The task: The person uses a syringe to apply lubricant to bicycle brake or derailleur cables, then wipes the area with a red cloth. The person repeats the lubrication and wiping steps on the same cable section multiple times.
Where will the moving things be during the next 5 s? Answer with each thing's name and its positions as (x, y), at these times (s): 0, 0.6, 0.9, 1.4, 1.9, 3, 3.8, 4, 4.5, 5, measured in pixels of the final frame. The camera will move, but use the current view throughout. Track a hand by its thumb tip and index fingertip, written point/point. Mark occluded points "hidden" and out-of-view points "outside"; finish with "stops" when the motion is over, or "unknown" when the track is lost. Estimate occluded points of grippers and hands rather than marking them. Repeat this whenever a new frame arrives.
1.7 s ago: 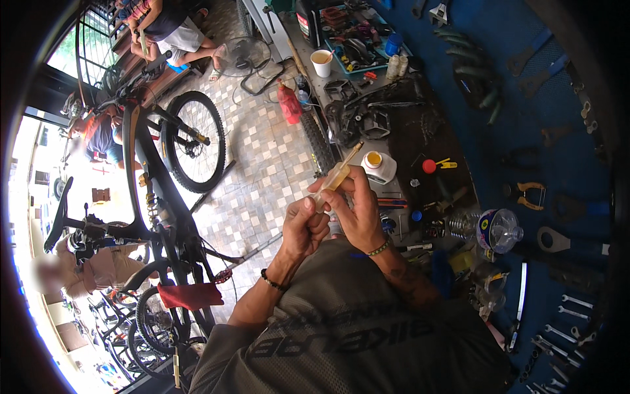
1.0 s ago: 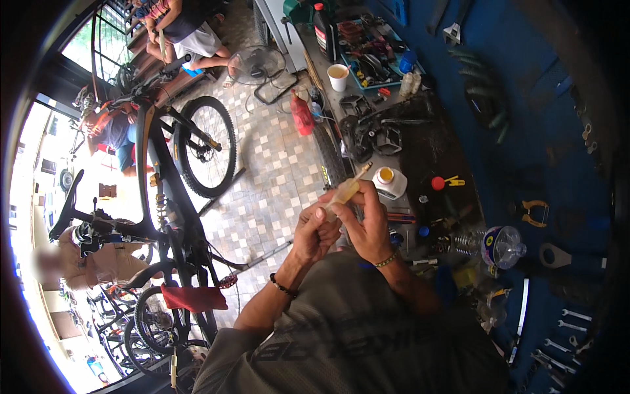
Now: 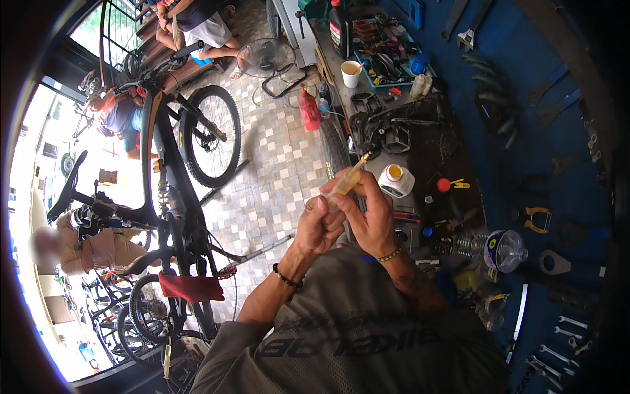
left hand: (317, 198)/(325, 215) (317, 197)/(323, 214) (314, 197)/(323, 214) (312, 195)/(324, 212) (311, 196)/(330, 204) (333, 186)/(337, 191) (335, 192)/(339, 195) stops
right hand: (336, 194)/(340, 178) (336, 196)/(338, 178) (331, 195)/(335, 176) (330, 195)/(332, 176) (328, 193)/(335, 174) (375, 173)/(365, 172) stops

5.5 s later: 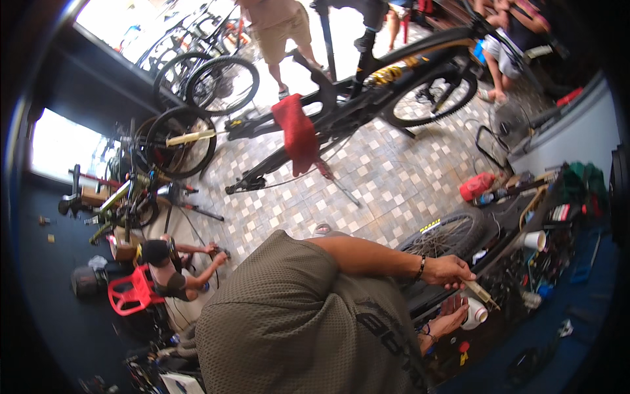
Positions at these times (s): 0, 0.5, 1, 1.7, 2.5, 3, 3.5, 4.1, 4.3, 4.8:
small syringe of amber fluid with brass tip: (477, 290) (424, 229) (410, 265) (421, 262) (277, 161) (242, 167) (253, 176) (287, 144) (286, 143) (276, 164)
small L-shaped hex key: hidden hidden hidden hidden (302, 175) (253, 178) (239, 176) (226, 174) hidden hidden
left hand: (474, 275)/(467, 279) (402, 210)/(407, 217) (391, 264)/(398, 264) (415, 269)/(425, 265) (289, 175)/(297, 174) (250, 177)/(254, 176) (264, 190)/(266, 180) (219, 167)/(224, 164) (215, 145)/(219, 144) (234, 134)/(234, 127)
right hand: (469, 305)/(466, 297) (419, 228)/(430, 219) (413, 270)/(424, 261) (460, 334)/(457, 340) (302, 183)/(301, 182) (258, 164)/(261, 161) (239, 180)/(239, 163) (288, 143)/(291, 133) (287, 141)/(292, 132) (275, 160)/(286, 154)

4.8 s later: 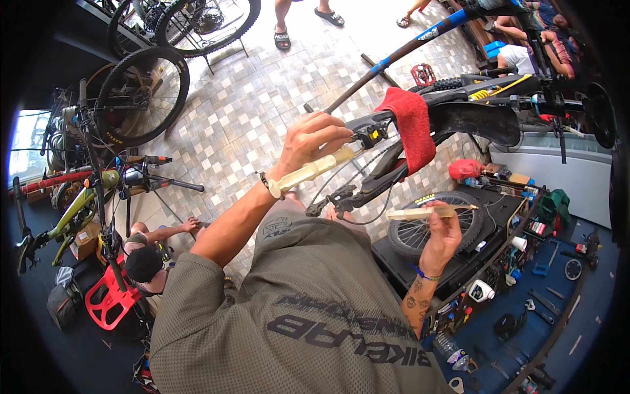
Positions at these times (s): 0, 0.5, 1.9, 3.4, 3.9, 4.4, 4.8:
small syringe of amber fluid with brass tip: (425, 213) (427, 210) (445, 236) (436, 327) (437, 326) (483, 272) (463, 213)
left hand: (345, 144)/(349, 134) (344, 142)/(352, 136) (254, 200)/(252, 200) (457, 296)/(457, 293) (452, 306)/(455, 306) (434, 263)/(438, 257) (305, 191)/(305, 187)
right hand: (434, 214)/(436, 202) (435, 211)/(439, 200) (445, 237)/(447, 233) (436, 328)/(437, 328) (440, 330)/(440, 328) (487, 275)/(489, 270) (471, 214)/(475, 201)

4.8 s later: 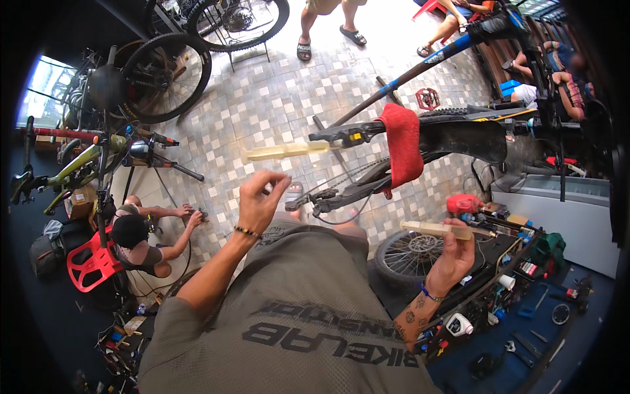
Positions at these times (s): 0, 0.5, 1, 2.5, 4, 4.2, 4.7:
small syringe of amber fluid with brass tip: (441, 230) (431, 207) (426, 197) (421, 205) (425, 200) stops
left hand: (287, 183)/(287, 180) (336, 147)/(336, 138) (332, 148)/(333, 136) (329, 144)/(341, 137) (346, 141)/(330, 148) (344, 143)/(331, 145) (333, 154)/(339, 140)
right hand: (449, 232)/(455, 220) (439, 210)/(447, 196) (433, 198)/(442, 185) (430, 205)/(440, 193) (433, 201)/(440, 186) stops

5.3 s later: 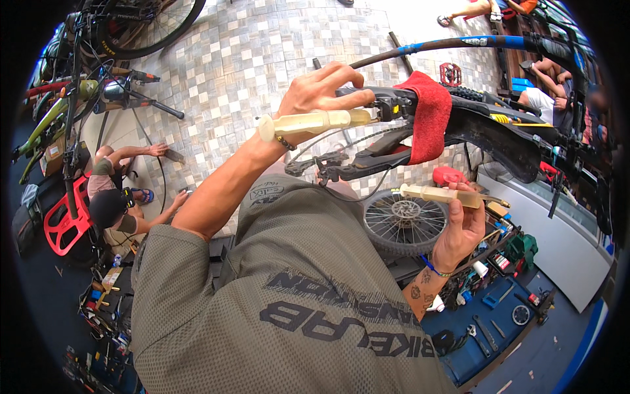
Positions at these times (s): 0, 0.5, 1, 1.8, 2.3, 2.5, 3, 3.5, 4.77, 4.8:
small syringe of amber fluid with brass tip: (444, 195) (443, 198) (445, 201) (443, 202) (443, 202) (445, 203) (451, 219) (453, 217) (444, 206) (445, 206)
red cloth: (430, 116) (430, 116) (430, 116) (430, 116) (430, 116) (430, 116) (430, 118) (360, 176) (326, 147) (327, 147)
left hand: (355, 113)/(372, 95) (361, 108)/(363, 99) (355, 108)/(359, 104) (358, 110)/(367, 99) (360, 113)/(361, 104) (342, 112)/(338, 102) (399, 129)/(396, 131) (317, 144)/(330, 143) (375, 108)/(369, 105) (374, 109)/(369, 107)
right hand: (451, 199)/(461, 186) (452, 202)/(460, 189) (454, 205)/(462, 194) (452, 207)/(459, 195) (453, 207)/(463, 191) (454, 207)/(461, 197) (458, 224)/(469, 210) (462, 221)/(469, 210) (453, 210)/(463, 195) (452, 210)/(463, 196)

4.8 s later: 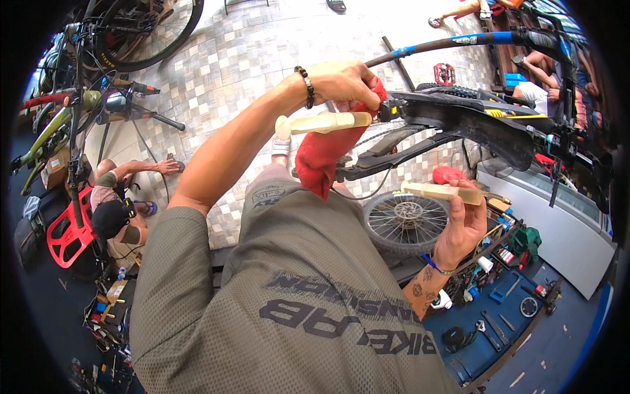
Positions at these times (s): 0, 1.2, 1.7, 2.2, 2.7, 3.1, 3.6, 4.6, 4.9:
small syringe of amber fluid with brass tip: (446, 193) (479, 213) (452, 190) (414, 183) (395, 177) (393, 177) (393, 176) (394, 176) (397, 181)
red cloth: (330, 145) (361, 149) stops
left hand: (373, 105)/(368, 104) (378, 201)/(382, 195) (381, 217)/(389, 211) (308, 177)/(318, 160) (348, 96)/(351, 87) (359, 101)/(360, 90) (357, 102)/(361, 91) (357, 92)/(367, 97) (354, 95)/(363, 99)
right hand: (454, 196)/(463, 182) (491, 220)/(496, 207) (459, 193)/(466, 180) (418, 178)/(422, 170) (395, 171)/(401, 166) (392, 171)/(403, 162) (392, 169)/(403, 161) (393, 168)/(403, 161) (397, 172)/(407, 163)

